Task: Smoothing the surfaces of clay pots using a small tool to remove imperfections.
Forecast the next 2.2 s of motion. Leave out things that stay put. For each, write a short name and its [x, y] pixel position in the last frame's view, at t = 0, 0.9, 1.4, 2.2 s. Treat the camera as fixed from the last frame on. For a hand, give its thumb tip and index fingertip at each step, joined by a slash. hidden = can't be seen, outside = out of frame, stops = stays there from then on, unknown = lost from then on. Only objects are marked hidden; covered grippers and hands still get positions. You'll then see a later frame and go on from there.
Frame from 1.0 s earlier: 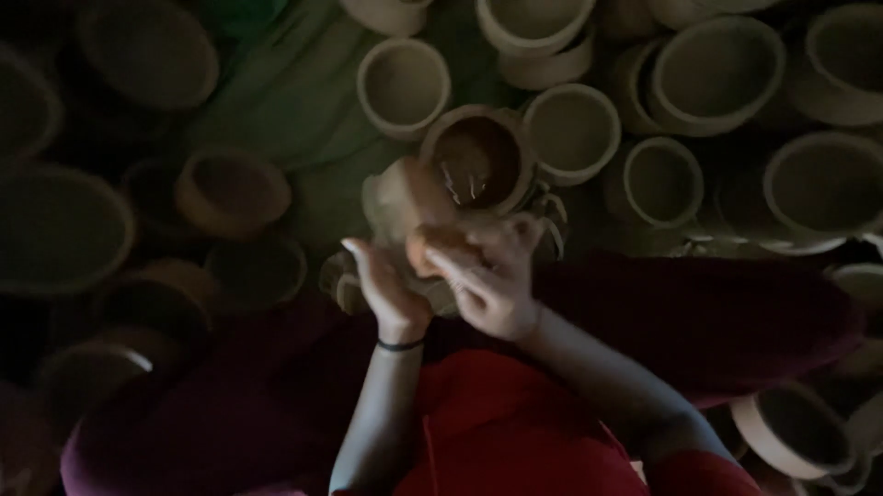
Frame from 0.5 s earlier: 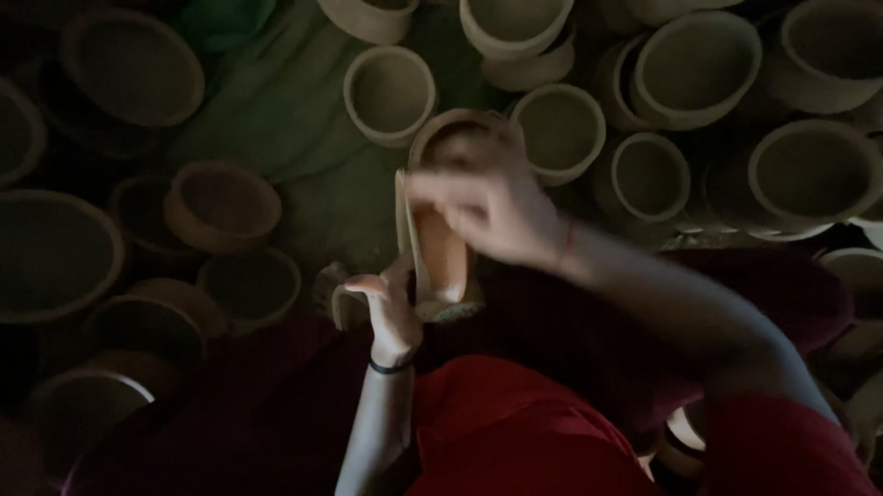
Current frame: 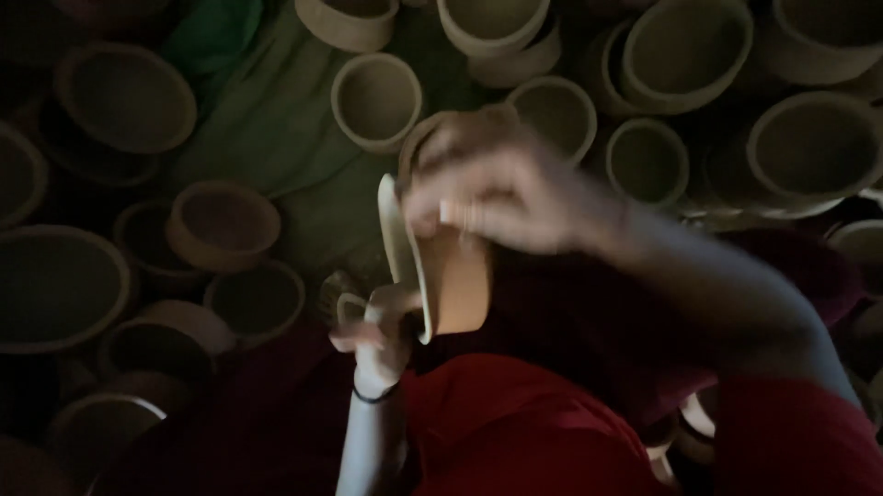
shallow clay pot: [439, 265] [451, 244] [465, 244] [439, 251]
small orange smoothing sponge: [426, 220] [445, 179] [468, 189] [442, 291]
left hand: [346, 317]/[409, 298] [398, 288]/[438, 253] [424, 261]/[398, 260] [366, 234]/[433, 216]
right hand: [444, 212]/[414, 209] [450, 198]/[418, 195] [470, 204]/[439, 202] [454, 300]/[440, 294]

